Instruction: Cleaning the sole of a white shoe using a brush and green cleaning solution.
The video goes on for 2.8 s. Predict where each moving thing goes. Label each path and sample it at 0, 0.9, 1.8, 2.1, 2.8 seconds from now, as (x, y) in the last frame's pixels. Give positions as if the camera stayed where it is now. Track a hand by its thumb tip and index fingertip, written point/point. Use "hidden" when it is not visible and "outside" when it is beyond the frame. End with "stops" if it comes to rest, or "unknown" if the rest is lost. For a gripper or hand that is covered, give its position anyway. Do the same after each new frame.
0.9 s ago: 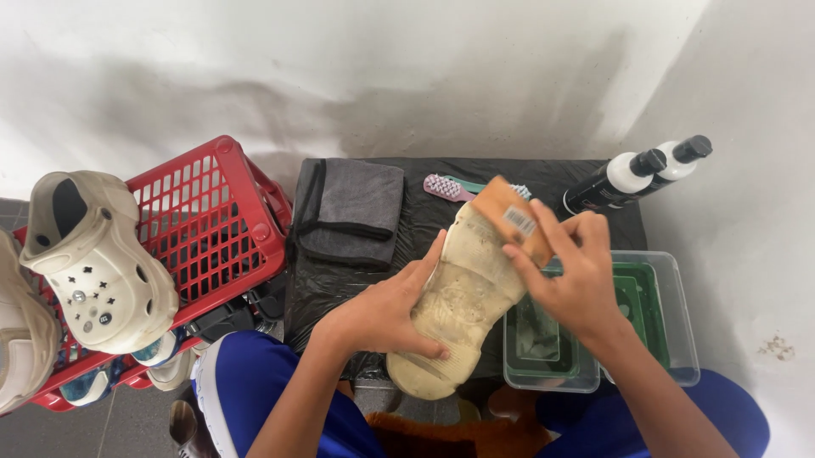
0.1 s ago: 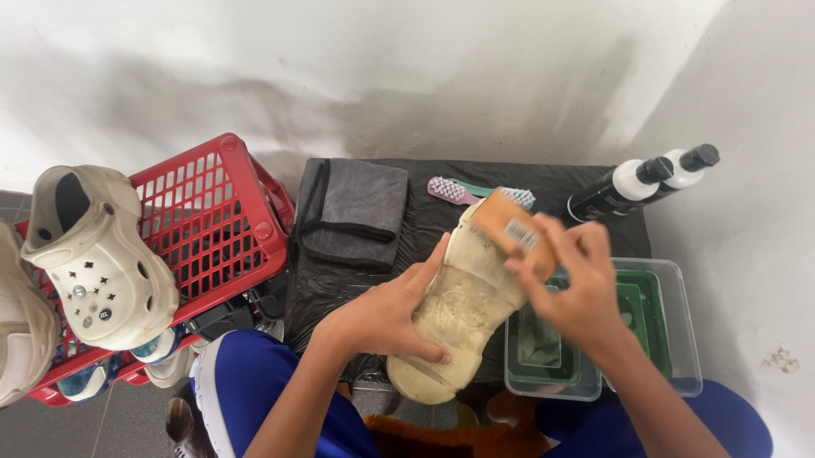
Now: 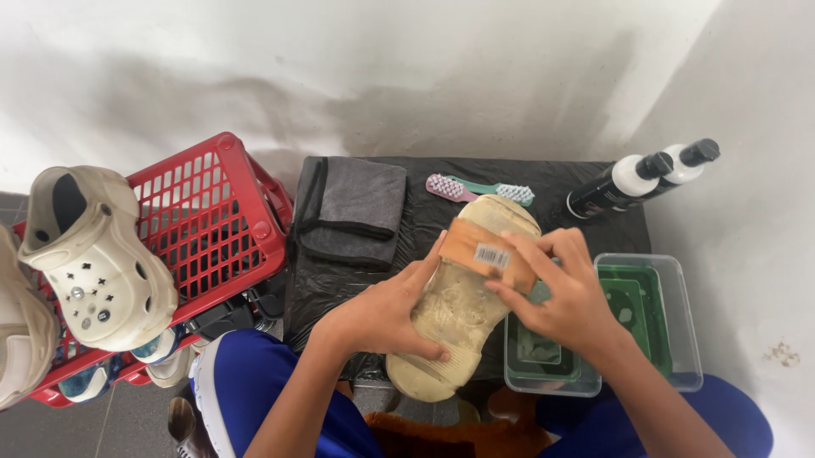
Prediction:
orange wooden scrub brush: (488, 256) (528, 231) (515, 248) (529, 236) (499, 259)
left hand: (446, 366)/(443, 238) (444, 367)/(443, 236) (457, 299)/(450, 215) (454, 285)/(455, 210) (445, 280)/(458, 223)
right hand: (489, 280)/(504, 234) (526, 262)/(548, 214) (517, 277)/(532, 229) (528, 263)/(551, 218) (502, 295)/(515, 242)

